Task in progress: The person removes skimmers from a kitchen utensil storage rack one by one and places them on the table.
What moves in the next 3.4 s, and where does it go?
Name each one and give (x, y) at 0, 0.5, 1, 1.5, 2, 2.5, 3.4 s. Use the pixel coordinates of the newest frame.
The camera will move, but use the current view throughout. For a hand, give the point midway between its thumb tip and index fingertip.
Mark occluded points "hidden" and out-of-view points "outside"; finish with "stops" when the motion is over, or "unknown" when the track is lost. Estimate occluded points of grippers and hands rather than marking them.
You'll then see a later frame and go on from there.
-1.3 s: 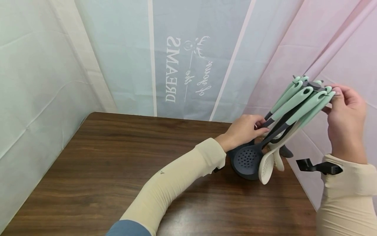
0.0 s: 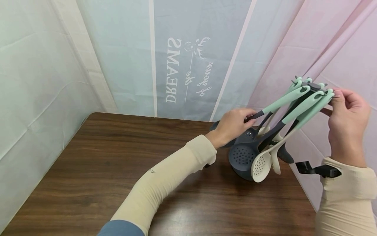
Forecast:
dark gray skimmer with mint handle: (254, 117) (252, 115) (251, 117) (255, 116) (247, 110) (229, 108) (195, 105)
left hand: (262, 118) (260, 116) (258, 118) (263, 118) (255, 112) (238, 101) (202, 95)

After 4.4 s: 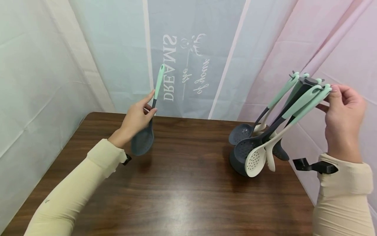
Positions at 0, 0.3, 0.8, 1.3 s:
dark gray skimmer with mint handle: (153, 109) (146, 112) (126, 114) (114, 122)
left hand: (158, 99) (150, 102) (129, 105) (116, 112)

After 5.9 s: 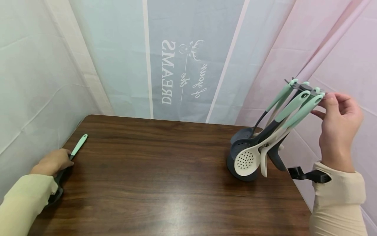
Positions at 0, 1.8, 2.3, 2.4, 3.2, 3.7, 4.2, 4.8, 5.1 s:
right hand: (333, 92) (327, 89) (324, 91) (324, 91) (327, 94) (328, 96) stops

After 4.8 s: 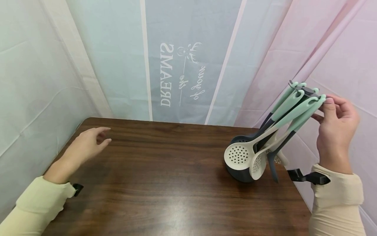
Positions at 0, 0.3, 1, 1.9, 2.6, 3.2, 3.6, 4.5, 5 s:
left hand: (111, 135) (114, 135) (123, 135) (136, 136) (147, 137) (156, 137) (160, 137) (172, 136) (180, 136)

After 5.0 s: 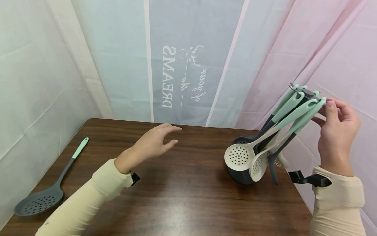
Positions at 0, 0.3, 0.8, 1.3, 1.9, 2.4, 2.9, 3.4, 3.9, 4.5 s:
left hand: (182, 136) (186, 136) (192, 137) (200, 138) (211, 140) (217, 138) (223, 132) (234, 128) (238, 123) (255, 119)

